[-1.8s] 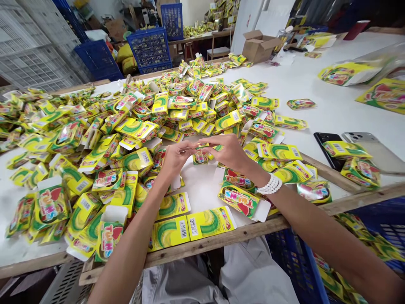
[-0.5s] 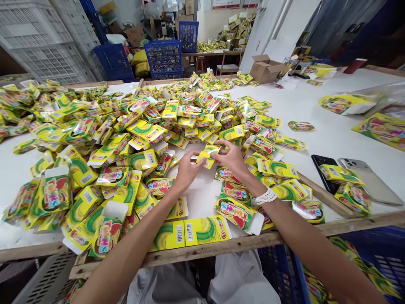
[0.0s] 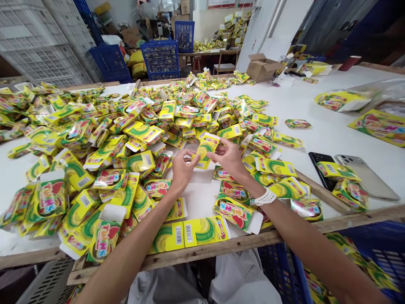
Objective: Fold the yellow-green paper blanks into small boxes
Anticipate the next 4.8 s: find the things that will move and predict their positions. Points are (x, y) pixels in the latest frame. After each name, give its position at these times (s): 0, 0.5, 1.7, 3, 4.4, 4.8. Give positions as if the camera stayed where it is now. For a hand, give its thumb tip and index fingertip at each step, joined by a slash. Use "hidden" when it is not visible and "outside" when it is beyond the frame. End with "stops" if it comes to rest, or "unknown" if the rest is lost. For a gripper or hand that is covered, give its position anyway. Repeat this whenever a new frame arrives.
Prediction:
yellow-green paper box: (206, 150) (205, 150) (201, 158) (206, 160) (213, 150) hidden
left hand: (204, 152)/(196, 159) (201, 151)/(192, 155) (205, 155)/(192, 149) (203, 160)/(205, 156) (190, 147)/(192, 143) (195, 159)/(201, 150)
right hand: (203, 153)/(210, 146) (202, 153)/(208, 145) (204, 154)/(207, 150) (207, 150)/(205, 148) (224, 145)/(221, 145) (237, 138)/(234, 135)

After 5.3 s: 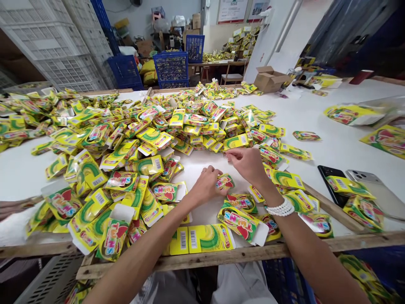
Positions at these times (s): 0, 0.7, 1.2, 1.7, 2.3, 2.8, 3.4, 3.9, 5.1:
yellow-green paper box: (225, 182) (212, 161) (217, 163) (218, 165) (221, 167) (219, 168) (217, 170) (214, 170) hidden
yellow-green paper box: (241, 225) (241, 225) (241, 225) (241, 225) (241, 225) (241, 225) (241, 225) (241, 225) (212, 164)
left hand: (226, 191)/(223, 176) (213, 159)/(203, 152) (213, 163)/(206, 157) (207, 165)/(205, 164) (214, 162)/(209, 160) (212, 161)/(208, 161) (210, 162)/(208, 163) (212, 167)/(208, 168) (215, 162)/(201, 155)
right hand: (227, 154)/(222, 154) (210, 159)/(215, 152) (213, 163)/(210, 161) (217, 152)/(212, 155) (212, 160)/(210, 158) (215, 160)/(209, 160) (214, 164)/(207, 161) (212, 165)/(203, 162) (226, 148)/(224, 144)

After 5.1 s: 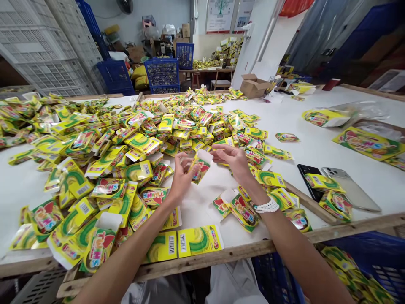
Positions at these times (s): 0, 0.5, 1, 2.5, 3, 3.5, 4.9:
yellow-green paper box: (221, 205) (221, 205) (221, 205) (221, 205) (221, 205) (221, 205) (198, 167)
left hand: (202, 165)/(190, 159) (201, 166)/(190, 161) (198, 169)/(195, 160) (196, 165)/(196, 166) (195, 167)/(197, 170) (194, 168)/(199, 162) (199, 165)/(192, 160)
right hand: (212, 152)/(211, 148) (201, 165)/(203, 159) (203, 165)/(201, 160) (203, 166)/(196, 163) (202, 169)/(194, 164) (273, 142)/(279, 119) (201, 164)/(201, 161)

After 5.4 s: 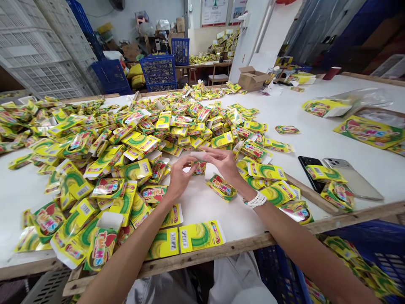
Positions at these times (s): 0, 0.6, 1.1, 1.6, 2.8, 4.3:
yellow-green paper box: (198, 165) (200, 165) (199, 166) (199, 167) (357, 73) hidden
yellow-green paper box: (221, 187) (221, 187) (221, 187) (221, 187) (221, 187) (199, 165)
right hand: (202, 155)/(199, 148) (201, 154)/(201, 153) (200, 157)/(200, 155) (201, 160)/(200, 157) (259, 133)/(258, 117) (203, 161)/(200, 161)

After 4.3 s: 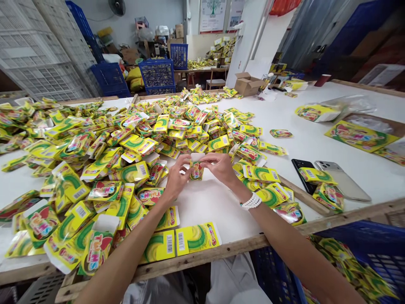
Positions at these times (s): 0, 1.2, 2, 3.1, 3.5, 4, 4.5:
yellow-green paper box: (197, 237) (197, 237) (197, 237) (192, 220) (200, 169) (192, 166) (196, 168)
left hand: (195, 169)/(193, 160) (196, 164)/(198, 163) (196, 167)/(200, 164) (181, 159)/(183, 159) (203, 176)/(200, 156) (193, 166)/(185, 161) (194, 169)/(194, 161)
right hand: (200, 163)/(198, 164) (198, 162)/(197, 159) (200, 167)/(197, 163) (197, 211)/(196, 205) (204, 157)/(208, 157) (195, 166)/(200, 160) (193, 170)/(192, 166)

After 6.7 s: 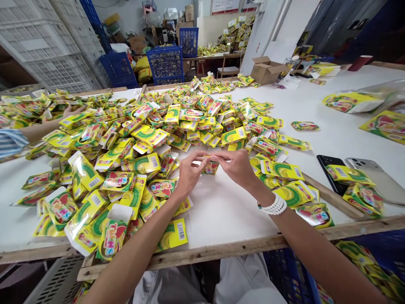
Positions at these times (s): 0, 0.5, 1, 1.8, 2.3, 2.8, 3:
left hand: (210, 158)/(210, 157) (208, 155)/(205, 158) (208, 161)/(210, 158) (181, 167)/(189, 160) (177, 164)/(189, 153) (193, 158)/(198, 145) (201, 155)/(200, 147)
right hand: (213, 155)/(207, 157) (208, 163)/(200, 155) (213, 159)/(206, 154) (257, 145)/(247, 130) (218, 157)/(216, 153) (207, 169)/(200, 157) (201, 174)/(194, 157)

